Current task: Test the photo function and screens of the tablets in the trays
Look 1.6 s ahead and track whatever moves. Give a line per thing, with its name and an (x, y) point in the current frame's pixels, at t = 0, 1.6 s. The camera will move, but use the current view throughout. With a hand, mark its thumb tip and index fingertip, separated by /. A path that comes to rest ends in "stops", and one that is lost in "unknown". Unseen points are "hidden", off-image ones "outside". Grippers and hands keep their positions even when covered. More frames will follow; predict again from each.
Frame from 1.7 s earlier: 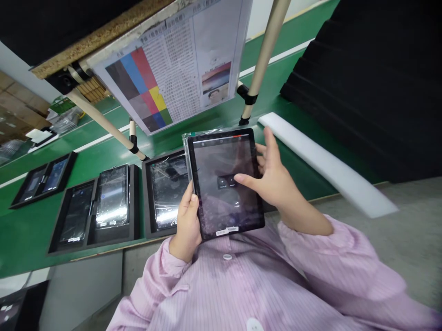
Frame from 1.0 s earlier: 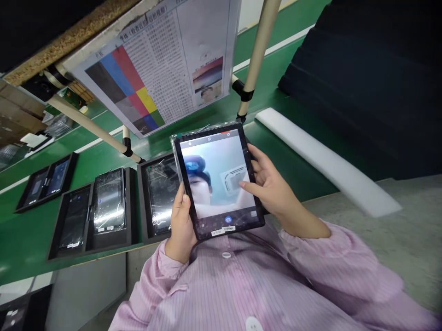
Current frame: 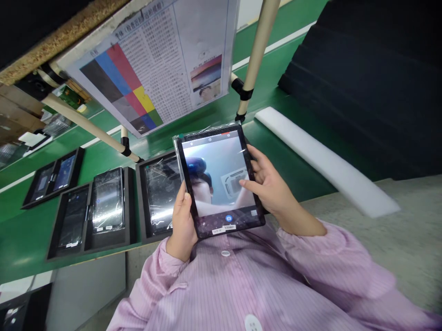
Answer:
left hand: (187, 191)/(186, 178) (203, 194)/(203, 177)
right hand: (236, 178)/(246, 147) (236, 159)/(241, 147)

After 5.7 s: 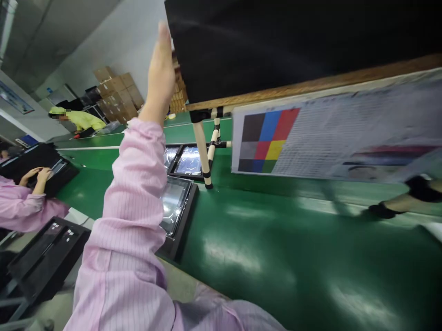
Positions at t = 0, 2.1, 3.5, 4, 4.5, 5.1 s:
black foam tray with two lit tablets: (180, 161) (157, 173) (279, 279) (277, 261) (281, 264) (281, 264)

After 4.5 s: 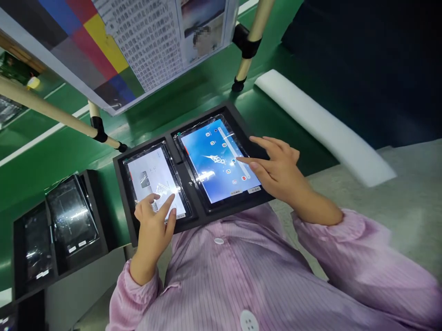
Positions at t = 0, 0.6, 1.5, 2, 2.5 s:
left hand: (169, 209)/(173, 196) (148, 194)/(150, 181) (147, 184)/(153, 173) (143, 171)/(152, 161) (145, 171)/(151, 157)
right hand: (250, 162)/(237, 161) (232, 130)/(225, 122) (236, 133)/(229, 125) stops

